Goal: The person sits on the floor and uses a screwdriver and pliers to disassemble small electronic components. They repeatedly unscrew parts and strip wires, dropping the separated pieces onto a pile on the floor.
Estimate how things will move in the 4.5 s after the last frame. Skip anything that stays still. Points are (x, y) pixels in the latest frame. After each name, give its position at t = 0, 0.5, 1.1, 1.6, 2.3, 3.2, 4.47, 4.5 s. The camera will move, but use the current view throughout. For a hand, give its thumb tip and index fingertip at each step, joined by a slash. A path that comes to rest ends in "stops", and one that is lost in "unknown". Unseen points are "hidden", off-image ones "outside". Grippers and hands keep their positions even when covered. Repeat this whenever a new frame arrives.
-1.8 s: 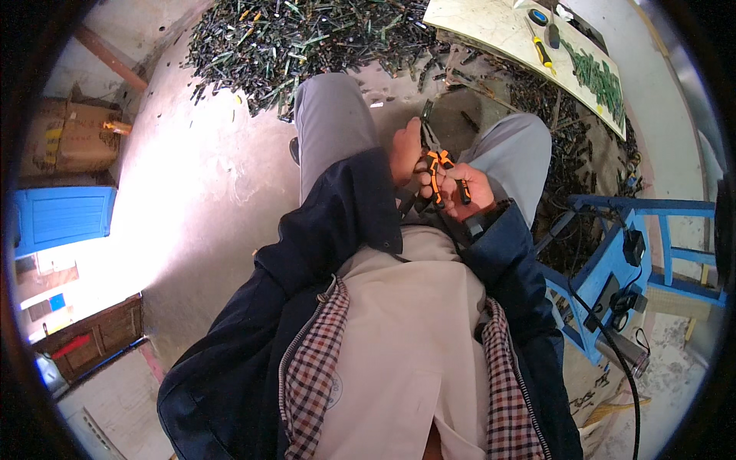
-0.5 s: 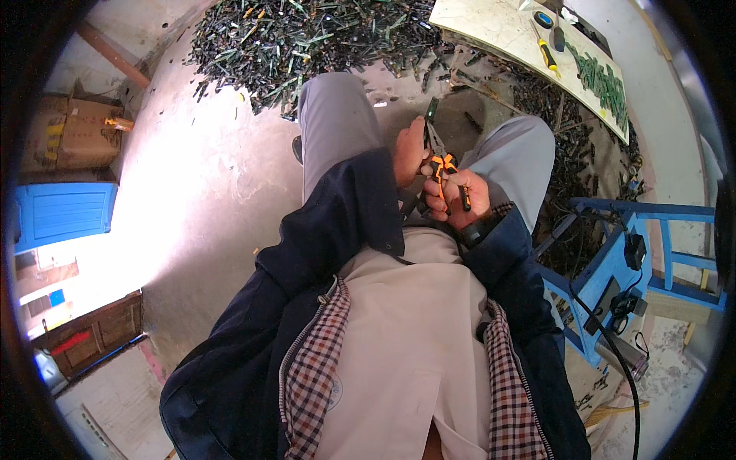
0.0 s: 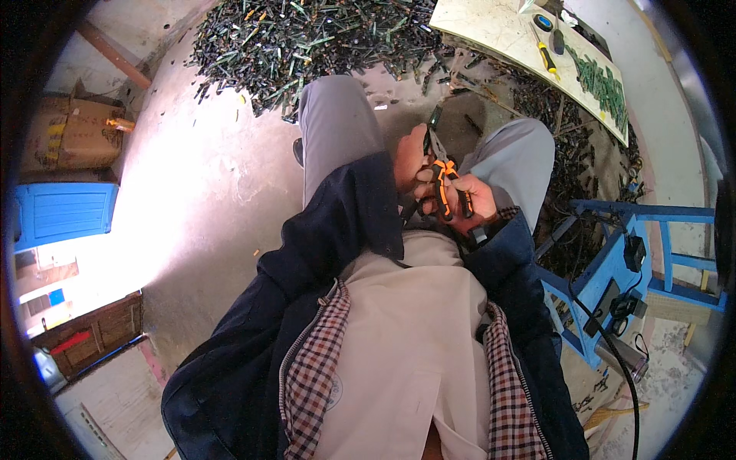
narrow black and green circuit board piece: (432, 124) (435, 127) (436, 128) (436, 129) (438, 129) (438, 134) (429, 139) (428, 138)
left hand: (430, 134)/(435, 144) (427, 131)/(436, 139) (427, 132)/(438, 147) (427, 133)/(437, 148) (436, 148)/(436, 146) (439, 156)/(433, 152) (425, 136)/(428, 156) (424, 136)/(428, 155)
right hand: (456, 182)/(424, 173) (457, 184)/(426, 173) (468, 186)/(434, 168) (459, 192)/(431, 169) (459, 193)/(431, 170) (464, 193)/(436, 179) (463, 189)/(473, 181) (463, 188)/(473, 180)

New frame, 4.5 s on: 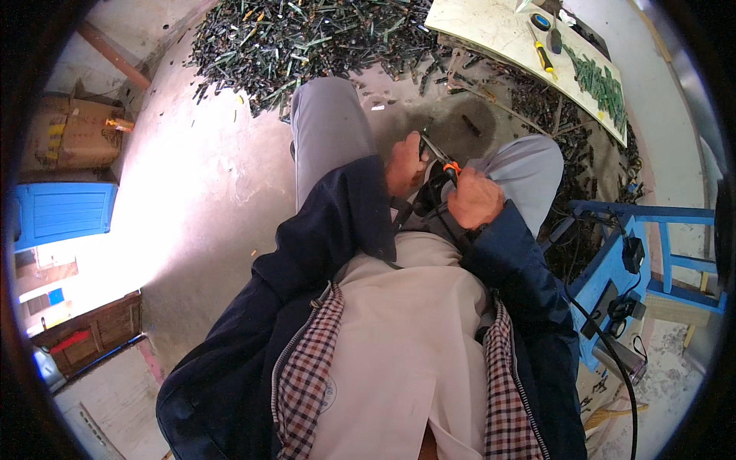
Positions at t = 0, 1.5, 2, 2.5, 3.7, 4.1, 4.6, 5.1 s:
left hand: (419, 137)/(423, 156) (410, 132)/(417, 156) (417, 136)/(421, 156) (411, 135)/(416, 153) (421, 151)/(416, 149) (414, 135)/(418, 153) (407, 131)/(414, 150) (406, 131)/(413, 151)
right hand: (458, 189)/(468, 181) (449, 187)/(459, 181) (449, 187)/(459, 176) (439, 181)/(454, 171) (449, 184)/(455, 180) (453, 184)/(461, 178) (449, 182)/(459, 172) (443, 183)/(456, 173)

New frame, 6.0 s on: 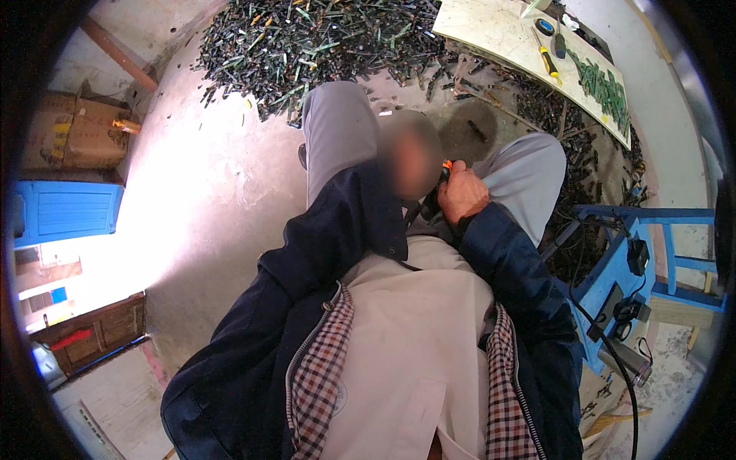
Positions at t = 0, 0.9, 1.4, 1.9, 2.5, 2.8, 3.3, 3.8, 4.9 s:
orange and black needle-nose pliers: (446, 167) (442, 171) (444, 167) (467, 169) (467, 173) (465, 182) (454, 185) (469, 166) (474, 178)
narrow black and green circuit board piece: hidden (427, 128) (432, 125) (433, 126) (436, 151) (440, 149) (431, 137) (433, 139) (440, 132)
right hand: (446, 183)/(457, 173) (447, 177)/(438, 179) (449, 178)/(435, 184) (467, 179)/(473, 174) (477, 185)/(483, 175) (463, 196)/(468, 194) (448, 198)/(448, 206) (476, 179)/(482, 171) (475, 188)/(479, 186)

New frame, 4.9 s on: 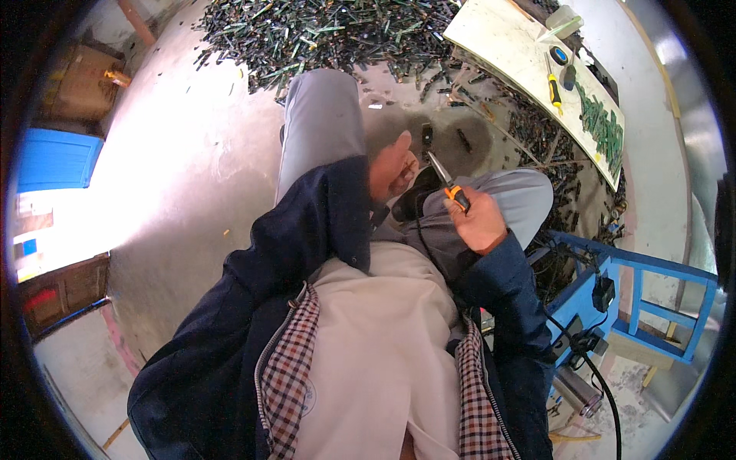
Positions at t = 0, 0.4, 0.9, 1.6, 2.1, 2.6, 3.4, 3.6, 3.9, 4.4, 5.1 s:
orange and black needle-nose pliers: (452, 191) (452, 185) (454, 190) (455, 202) (441, 204) (464, 196) (450, 179) (446, 178) (444, 176) (444, 189) (444, 191)
narrow black and green circuit board piece: (427, 138) (422, 157) (426, 153) (437, 154) (445, 143) (438, 153) (418, 153) (418, 144) stops
left hand: (407, 132)/(411, 169) (409, 131)/(407, 154) (419, 142)/(408, 165) (425, 146)/(405, 165) (425, 132)/(411, 157) (417, 127)/(415, 164) (420, 139)/(406, 168) (415, 141)/(402, 168) (415, 141)/(410, 168) (417, 134)/(404, 157) (415, 136)/(412, 156)
right hand: (451, 201)/(456, 200) (461, 201)/(466, 190) (456, 204)/(460, 197) (448, 214)/(445, 217) (441, 214)/(427, 221) (459, 209)/(462, 204) (460, 191)/(465, 187) (457, 190)/(462, 187) (453, 188)/(458, 184) (436, 200)/(436, 206) (442, 199)/(433, 204)

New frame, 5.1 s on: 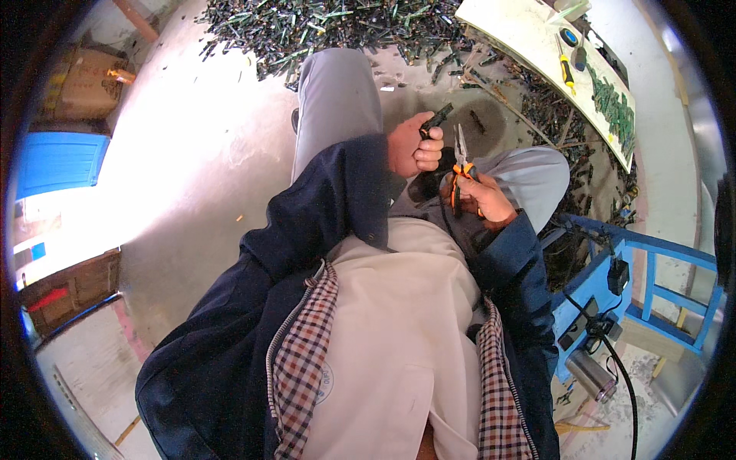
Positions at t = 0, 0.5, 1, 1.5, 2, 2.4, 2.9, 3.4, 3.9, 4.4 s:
orange and black needle-nose pliers: (462, 169) (467, 168) (472, 149) (481, 101) (488, 110) (487, 110) (465, 161) (496, 98) (507, 74) (512, 62)
narrow black and green circuit board piece: (435, 121) (439, 116) (438, 112) (442, 123) (449, 132) (447, 130) (443, 129) (434, 128) (433, 128) (435, 122)
left hand: (432, 114)/(429, 134) (437, 110)/(431, 131) (435, 108)/(428, 128) (438, 115)/(433, 141) (446, 121)/(444, 147) (441, 121)/(440, 147) (436, 122)/(435, 144) (430, 119)/(429, 143) stops
right hand: (460, 177)/(451, 182) (463, 174)/(455, 176) (459, 154)/(455, 158) (463, 103)/(466, 102) (468, 114)/(472, 113) (472, 109)/(471, 113) (482, 233)/(414, 180) outside/(253, 445) outside (517, 79)/(510, 67)

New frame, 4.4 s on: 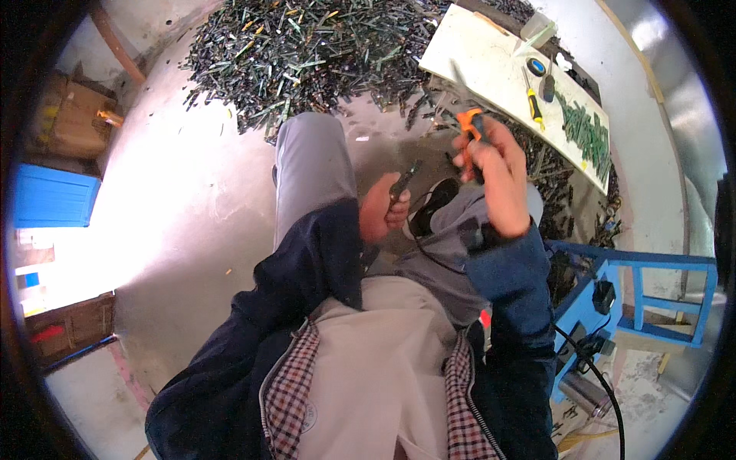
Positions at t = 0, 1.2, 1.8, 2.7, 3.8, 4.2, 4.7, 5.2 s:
orange and black needle-nose pliers: (470, 120) (502, 82) stops
yellow and black screwdriver: (532, 99) (543, 103) (452, 200) (445, 199) (458, 193) (464, 195) (464, 200) (468, 204)
narrow black and green circuit board piece: (404, 181) (396, 173) (406, 180) (406, 182) (407, 194) (412, 197) (412, 190) (416, 190)
left hand: (398, 174)/(398, 200) (389, 166)/(391, 192) (401, 170)/(404, 194) (403, 173)/(407, 196) (408, 184)/(407, 207) (414, 188)/(408, 213) (411, 180)/(407, 205) (413, 179)/(406, 206)
right hand: (475, 139)/(470, 123) (537, 110)/(548, 117) (478, 200)/(472, 201) (455, 206)/(463, 198) (471, 192)/(469, 188) (483, 190)/(478, 187) (479, 203)/(478, 195) (484, 208)/(482, 201)

